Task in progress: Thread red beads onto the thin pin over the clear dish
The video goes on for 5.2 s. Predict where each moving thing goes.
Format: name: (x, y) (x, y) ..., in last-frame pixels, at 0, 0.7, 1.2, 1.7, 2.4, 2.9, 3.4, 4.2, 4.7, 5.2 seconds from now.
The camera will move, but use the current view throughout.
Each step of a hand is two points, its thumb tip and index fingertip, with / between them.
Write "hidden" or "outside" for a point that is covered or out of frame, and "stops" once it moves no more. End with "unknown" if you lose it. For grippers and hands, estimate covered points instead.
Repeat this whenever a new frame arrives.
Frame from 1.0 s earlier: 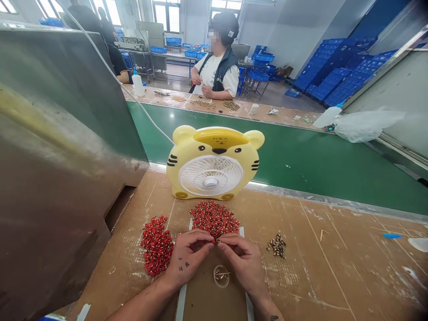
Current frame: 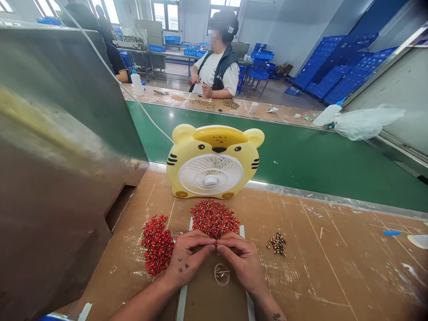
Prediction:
thin wooden toothpick: (223, 273) (223, 273) (223, 273) (223, 271) (220, 273) (220, 273) (220, 274) (225, 255) (222, 254) (223, 272)
red bead: (215, 244) (239, 227) (244, 229) hidden hidden hidden hidden hidden hidden hidden
left hand: (212, 246)/(218, 244) (202, 236)/(207, 224) (174, 245)/(176, 254) (173, 244)/(175, 249) (182, 249)/(183, 256) (200, 253)/(210, 251) (211, 257)/(209, 255) (215, 256)/(214, 251) stops
right hand: (218, 245)/(215, 246) (240, 227)/(235, 228) (251, 233)/(242, 229) (231, 268)/(227, 274) (222, 278)/(219, 280) (227, 274)/(227, 282) (227, 270)/(231, 282) (237, 253)/(237, 261) (231, 251)/(231, 259) (234, 269)/(238, 272)

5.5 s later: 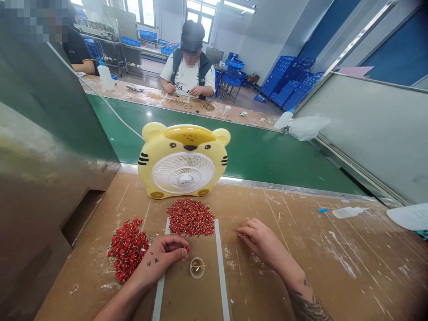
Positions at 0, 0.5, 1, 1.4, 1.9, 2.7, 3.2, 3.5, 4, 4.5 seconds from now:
red bead: (187, 250) (188, 249) (185, 247) (186, 247) (185, 248) (212, 225) hidden hidden hidden hidden
left hand: (189, 252)/(189, 249) (190, 251)/(189, 247) (188, 250)/(188, 246) (187, 251)/(190, 247) (185, 249)/(187, 249) (145, 238)/(144, 252) (142, 235)/(150, 241) (180, 242)/(183, 241) (175, 248)/(181, 250) (165, 245)/(174, 243)
right hand: (243, 233)/(239, 236) (238, 234)/(235, 239) (194, 246)/(192, 252) (191, 249)/(187, 252) (188, 246)/(184, 251) (213, 224)/(212, 229) (203, 268)/(202, 268) (201, 264)/(202, 269) (198, 268)/(201, 273) (196, 269)/(197, 273)

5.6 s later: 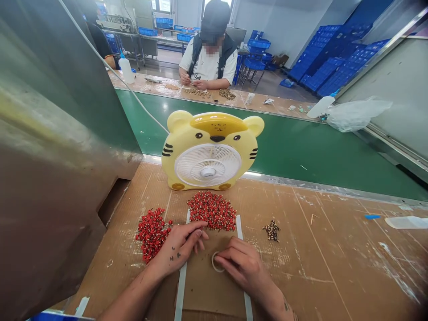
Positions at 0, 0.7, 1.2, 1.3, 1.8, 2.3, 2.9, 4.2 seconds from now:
thin wooden toothpick: (217, 259) (218, 261) (226, 246) (223, 243) (217, 239) (218, 238) (220, 260) (220, 260)
small metal cap: hidden hidden hidden hidden hidden hidden (267, 227) (210, 239)
left hand: (203, 230)/(210, 226) (207, 239)/(208, 235) (207, 240)/(209, 236) (207, 240)/(209, 236) (207, 241)/(209, 238) (207, 241)/(208, 237) (207, 242)/(208, 237) (210, 242)/(210, 238)
right hand: (219, 257)/(221, 262) (224, 257)/(226, 266) (236, 241)/(237, 252) (234, 238)/(233, 247) (226, 236)/(226, 245) (230, 234)/(235, 249) (269, 226)/(265, 228) (215, 242)/(211, 246)

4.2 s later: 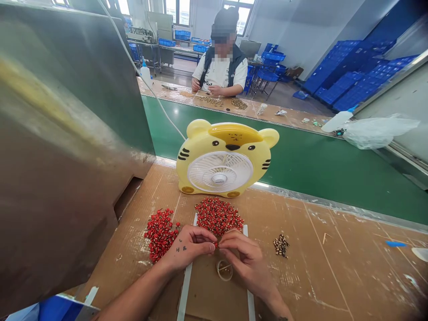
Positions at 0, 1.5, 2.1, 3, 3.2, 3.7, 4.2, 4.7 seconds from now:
thin wooden toothpick: (225, 267) (225, 267) (227, 268) (226, 266) (225, 267) (225, 272) (227, 248) (229, 247)
red bead: (216, 245) (245, 224) hidden hidden hidden hidden hidden hidden
left hand: (218, 248)/(218, 244) (180, 223)/(180, 232) (186, 225)/(190, 232) (215, 244)/(214, 239) (215, 244)/(214, 239) (217, 246)/(217, 242) stops
right hand: (223, 249)/(218, 252) (249, 226)/(245, 226) (237, 268)/(234, 266) (231, 266)/(229, 272) (231, 269)/(230, 275) (233, 271)/(233, 279) (239, 248)/(237, 255) (242, 246)/(247, 263)

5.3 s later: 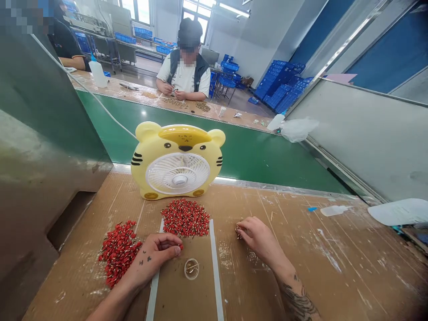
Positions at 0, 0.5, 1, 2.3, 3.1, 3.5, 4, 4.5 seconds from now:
red bead: (181, 248) (181, 246) (180, 245) (181, 246) (183, 246) (208, 219) hidden hidden
small metal cap: hidden (231, 229) (198, 243) (183, 244) (185, 246) hidden hidden hidden
left hand: (182, 249)/(182, 245) (183, 247)/(182, 246) (182, 248)/(181, 244) (178, 249)/(184, 247) (183, 252)/(187, 243) (142, 244)/(143, 249) (138, 244)/(143, 255) (143, 244)/(151, 244)
right hand: (240, 228)/(236, 230) (235, 229)/(233, 233) (200, 245)/(197, 242) (183, 246)/(181, 249) (188, 246)/(185, 250) (210, 217)/(207, 220) (205, 246)/(201, 251) (197, 266)/(198, 271)

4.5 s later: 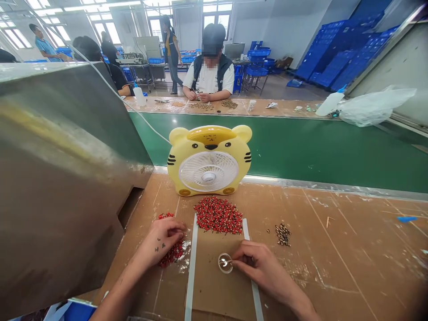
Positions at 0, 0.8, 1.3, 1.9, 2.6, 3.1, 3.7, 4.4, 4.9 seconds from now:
thin wooden toothpick: (229, 261) (225, 263) (225, 263) (227, 262) (227, 264) (226, 261) (224, 261) (224, 242) (226, 258)
red bead: hidden hidden hidden hidden hidden (210, 237) (213, 241) (215, 245) (215, 244)
left hand: (181, 232)/(187, 234) (198, 237)/(207, 239) (192, 258)/(198, 264) (190, 265)/(197, 271) (199, 256)/(204, 264) (211, 236)/(211, 235) (214, 243)/(214, 240) (218, 247)/(217, 246) (216, 246)/(215, 244)
right hand: (230, 260)/(232, 265) (230, 263)/(229, 268) (228, 264)/(226, 270) (233, 260)/(235, 270) (233, 260)/(238, 272) (228, 258)/(229, 266) (231, 258)/(232, 268) (233, 240)/(234, 249) (236, 255)/(241, 262)

